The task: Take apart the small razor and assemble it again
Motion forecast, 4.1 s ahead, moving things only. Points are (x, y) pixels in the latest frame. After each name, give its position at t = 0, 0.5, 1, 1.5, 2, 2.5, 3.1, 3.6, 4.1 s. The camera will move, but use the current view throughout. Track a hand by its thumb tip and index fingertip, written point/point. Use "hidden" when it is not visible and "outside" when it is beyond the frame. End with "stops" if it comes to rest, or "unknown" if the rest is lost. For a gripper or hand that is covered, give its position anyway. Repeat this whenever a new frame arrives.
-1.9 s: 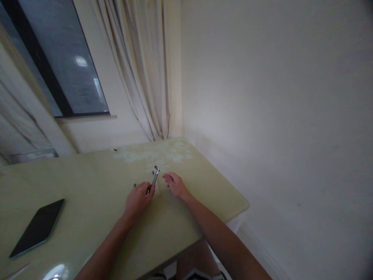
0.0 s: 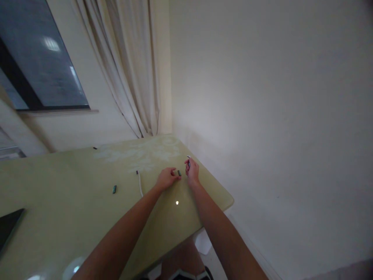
silver and black razor handle: (189, 164) (172, 165) (151, 177) (150, 180) (144, 187) stops
small razor blade cartridge: (115, 189) (115, 189) (133, 181) (139, 186) (134, 182) stops
left hand: (180, 178)/(177, 170) (120, 189)/(117, 182) (132, 186)/(132, 178) (142, 189)/(142, 179) (137, 188)/(139, 179) stops
right hand: (190, 156)/(186, 164) (172, 161)/(169, 168) (143, 177)/(144, 183) (140, 182)/(140, 185) (141, 185)/(146, 195) (141, 185)/(149, 196) (142, 185)/(146, 196) stops

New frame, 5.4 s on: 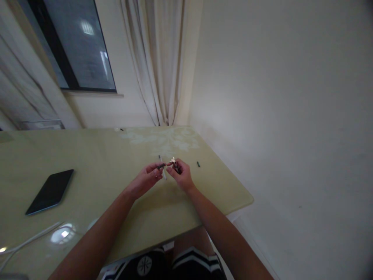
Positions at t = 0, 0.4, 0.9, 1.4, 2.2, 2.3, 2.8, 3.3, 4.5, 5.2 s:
silver and black razor handle: (177, 166) (175, 169) (175, 165) (173, 164) (170, 172) (169, 172) (169, 172) (169, 172) (169, 170) (189, 154)
small razor blade cartridge: (161, 166) (163, 167) (164, 163) (164, 166) (163, 164) (162, 165) (162, 164) (162, 165) (163, 165) (182, 149)
left hand: (158, 170)/(164, 165) (161, 173)/(165, 167) (168, 172)/(163, 156) (164, 170)/(164, 160) (163, 168)/(166, 160) (163, 169)/(167, 161) (162, 169)/(165, 160) (163, 170)/(165, 160) (164, 170)/(166, 162) (163, 165)/(161, 166)
right hand: (167, 168)/(169, 167) (164, 171)/(167, 170) (165, 166)/(166, 167) (165, 169)/(166, 169) (169, 165)/(167, 175) (168, 166)/(167, 177) (168, 166)/(167, 178) (168, 167)/(167, 177) (167, 167)/(168, 177) (186, 152)/(183, 154)

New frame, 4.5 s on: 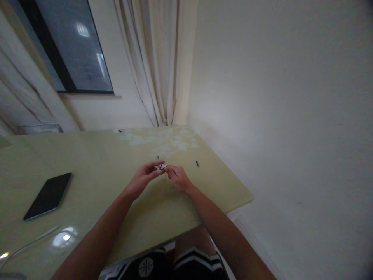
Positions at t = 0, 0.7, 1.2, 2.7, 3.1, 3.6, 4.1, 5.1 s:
silver and black razor handle: (167, 170) (188, 153) (205, 160) (207, 164) stops
small razor blade cartridge: (198, 163) (198, 163) (198, 163) (162, 165) (170, 173) (168, 169) (168, 171) (155, 158)
small razor blade cartridge: (161, 166) (181, 149) (201, 156) stops
white toothbrush with dark bristles: (161, 168) (161, 168) (162, 169) (167, 158) (172, 162) (170, 160) (172, 160) (173, 155)
left hand: (163, 170)/(164, 162) (162, 166)/(160, 167) (159, 174)/(156, 181) (166, 168)/(162, 162) (170, 174)/(169, 171) (169, 172)/(170, 166) (169, 173)/(170, 165) (158, 161)/(155, 157)
right hand: (165, 167)/(166, 178) (184, 152)/(182, 154) (203, 157)/(205, 161) (163, 164)/(163, 168) (168, 168)/(170, 171) (167, 166)/(167, 169) (166, 168)/(165, 170) (176, 162)/(168, 153)

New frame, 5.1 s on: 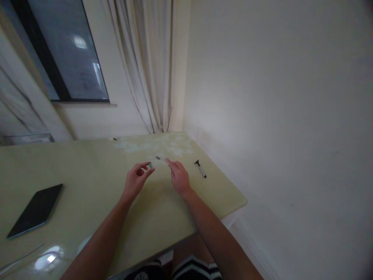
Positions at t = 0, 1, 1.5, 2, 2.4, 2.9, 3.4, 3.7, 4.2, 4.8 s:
white toothbrush with dark bristles: (168, 163) (167, 166) (162, 167) stops

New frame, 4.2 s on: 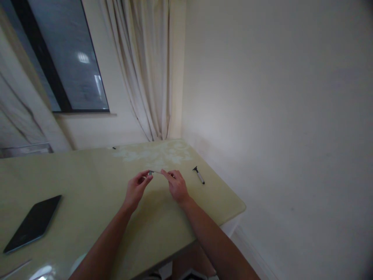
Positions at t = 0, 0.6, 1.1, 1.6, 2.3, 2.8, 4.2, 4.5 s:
small razor blade cartridge: (150, 173) (148, 173) (149, 176) (149, 174) (149, 175) (169, 188) (186, 178) (151, 183)
white toothbrush with dark bristles: (162, 173) (162, 174) (161, 175) (163, 174) (161, 175) (200, 164) (206, 174) (206, 174)
left hand: (152, 176)/(151, 172) (151, 175)/(149, 171) (153, 176)/(151, 171) (151, 175)/(149, 171) (152, 177)/(150, 172) (169, 192)/(168, 185) (186, 180)/(185, 176) (153, 185)/(152, 182)
right hand: (167, 178)/(160, 170) (169, 177)/(161, 169) (167, 179)/(158, 172) (169, 177)/(161, 170) (166, 179)/(158, 173) (200, 168)/(198, 166) (198, 174)/(200, 175) (199, 174)/(200, 176)

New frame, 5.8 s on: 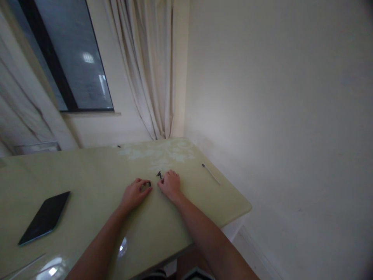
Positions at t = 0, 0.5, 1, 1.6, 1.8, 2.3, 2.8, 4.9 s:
silver and black razor handle: (161, 179) (161, 183) (161, 183) (158, 181) (159, 180) (171, 180) (170, 181) (180, 170)
small razor blade cartridge: (159, 173) (156, 174) (156, 174) (155, 174) (156, 172) (162, 168) (161, 174) (198, 174)
white toothbrush with dark bristles: (211, 174) (209, 172) (173, 174) (171, 179) (169, 180) (173, 186) stops
left hand: (150, 187)/(150, 183) (150, 187)/(149, 183) (167, 186)/(160, 193) (162, 184)/(159, 192) (162, 183)/(159, 193) (162, 174)/(162, 170) (162, 178)/(164, 172) (153, 184)/(154, 183)
right hand: (160, 181)/(163, 181) (206, 168)/(206, 166) (174, 176)/(173, 174) (168, 182)/(167, 180) (167, 178)/(167, 180) (165, 174)/(164, 175) (166, 176)/(166, 185) (178, 166)/(173, 171)

